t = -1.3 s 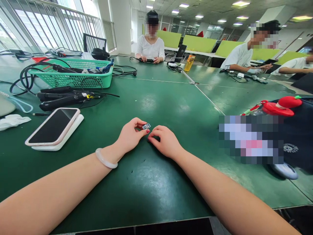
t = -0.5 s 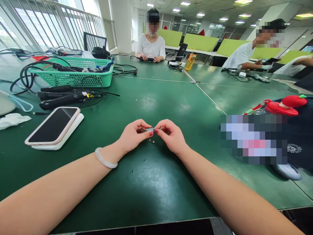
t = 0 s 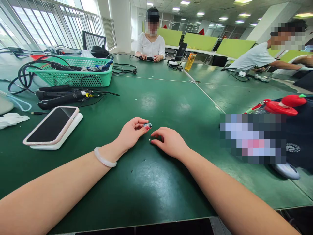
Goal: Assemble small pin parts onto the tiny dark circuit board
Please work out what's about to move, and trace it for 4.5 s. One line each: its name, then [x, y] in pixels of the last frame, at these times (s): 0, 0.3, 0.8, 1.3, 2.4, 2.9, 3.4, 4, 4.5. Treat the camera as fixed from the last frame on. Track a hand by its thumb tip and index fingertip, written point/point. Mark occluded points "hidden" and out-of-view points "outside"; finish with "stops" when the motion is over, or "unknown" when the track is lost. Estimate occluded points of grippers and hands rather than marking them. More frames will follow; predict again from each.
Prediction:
tiny dark circuit board: [148, 125] [149, 126] [149, 126] [150, 128] [152, 133] [152, 134] [152, 131] [148, 132] hidden
left hand: [152, 127]/[149, 123] [152, 128]/[149, 124] [152, 128]/[150, 124] [153, 130]/[151, 125] [155, 138]/[153, 132] [155, 139]/[154, 134] [153, 133]/[154, 127] [153, 134]/[156, 130] [97, 118]/[104, 115]
right hand: [152, 140]/[152, 137] [154, 139]/[154, 142] [155, 135]/[154, 138] [156, 138]/[155, 140] [160, 131]/[158, 134] [158, 132]/[156, 135] [155, 133]/[156, 131] [151, 137]/[152, 137] [159, 131]/[157, 133]

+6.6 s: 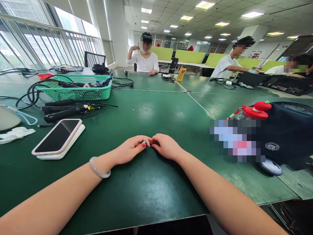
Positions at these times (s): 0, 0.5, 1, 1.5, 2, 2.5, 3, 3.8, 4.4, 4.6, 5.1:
tiny dark circuit board: [144, 143] [141, 136] [147, 141] [147, 142] [146, 142] [145, 143] [143, 140] [141, 139] [143, 142] stops
left hand: [147, 144]/[149, 148] [143, 137]/[146, 134] [146, 145]/[151, 136] [148, 148]/[153, 139] [147, 145]/[151, 136] [145, 145]/[149, 139] [145, 143]/[147, 137] [145, 142]/[144, 137] [145, 145]/[143, 139] stops
right hand: [152, 145]/[151, 146] [154, 137]/[152, 137] [151, 140]/[150, 142] [150, 141]/[149, 143] [149, 144]/[149, 145] [148, 146]/[148, 145] [155, 139]/[152, 139] [154, 148]/[154, 149] [154, 146]/[154, 148] [155, 146]/[155, 148] [153, 148]/[155, 150]

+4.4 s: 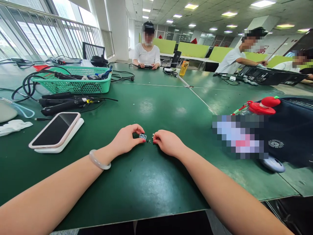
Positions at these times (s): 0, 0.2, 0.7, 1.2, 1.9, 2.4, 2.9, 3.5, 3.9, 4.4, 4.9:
left hand: [145, 139]/[143, 134] [145, 141]/[142, 136] [145, 141]/[142, 137] [148, 145]/[143, 139] [146, 144]/[142, 138] [146, 145]/[143, 139] [147, 146]/[143, 141] [147, 142]/[142, 137] [145, 139]/[140, 135] [147, 137]/[142, 134] [147, 135]/[142, 132]
right hand: [154, 141]/[155, 143] [155, 141]/[155, 143] [153, 143]/[155, 145] [149, 140]/[148, 142] [151, 142]/[152, 144] [149, 140]/[149, 142] [148, 142]/[147, 143] [150, 139]/[149, 140] [149, 141]/[148, 142] [149, 136]/[147, 136] [150, 134]/[146, 133]

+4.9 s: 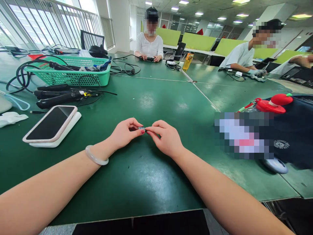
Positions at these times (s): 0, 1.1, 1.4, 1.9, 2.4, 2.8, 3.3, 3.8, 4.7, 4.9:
tiny dark circuit board: [142, 129] [144, 132] [143, 131] [145, 134] [144, 135] [145, 133] [143, 132] [123, 121] hidden hidden
left hand: [146, 132]/[141, 129] [146, 137]/[145, 130] [146, 137]/[144, 131] [147, 138]/[145, 133] [148, 141]/[146, 135] [147, 139]/[145, 133] [147, 134]/[149, 130] [124, 123]/[127, 121] unknown
right hand: [149, 131]/[146, 130] [156, 131]/[153, 132] [155, 133]/[155, 135] [156, 130]/[156, 133] [149, 134]/[149, 136] [150, 133]/[149, 132] [145, 136]/[148, 133] [150, 129]/[151, 134] [154, 130]/[153, 135] [153, 131]/[152, 135]

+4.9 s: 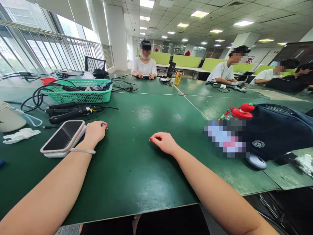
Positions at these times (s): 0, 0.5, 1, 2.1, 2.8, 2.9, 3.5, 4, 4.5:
tiny dark circuit board: hidden [135, 133] [144, 144] [141, 139] [143, 139] [144, 140] [147, 141] stops
left hand: [106, 126]/[106, 126] [138, 134]/[137, 139] [146, 146]/[145, 150] [144, 139]/[145, 144] [144, 141]/[147, 137] [145, 144]/[148, 137] [149, 146]/[151, 135] stops
right hand: [151, 139]/[151, 142] [150, 147]/[149, 141] [150, 144]/[146, 136] [152, 145]/[149, 143] [151, 145]/[151, 145] [150, 142]/[152, 144] [148, 140]/[149, 139] stops

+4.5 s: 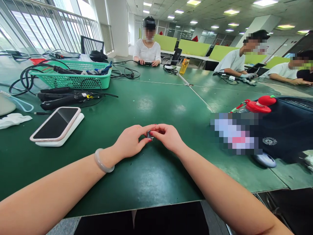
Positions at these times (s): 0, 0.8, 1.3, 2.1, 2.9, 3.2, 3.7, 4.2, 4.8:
tiny dark circuit board: [149, 134] [143, 133] [145, 131] [147, 134] [142, 129] [142, 129] [145, 131] stops
left hand: [150, 138]/[156, 126] [146, 135]/[153, 131] [145, 132]/[150, 130] [150, 139]/[152, 134] [144, 132]/[144, 127] [143, 132]/[144, 127] [147, 135]/[147, 130] [150, 137]/[150, 133] [149, 137]/[150, 132]
right hand: [150, 132]/[150, 133] [152, 138]/[152, 138] [154, 137]/[154, 139] [151, 135]/[150, 136] [148, 138]/[146, 139] [147, 137]/[147, 138] [151, 131]/[149, 133] stops

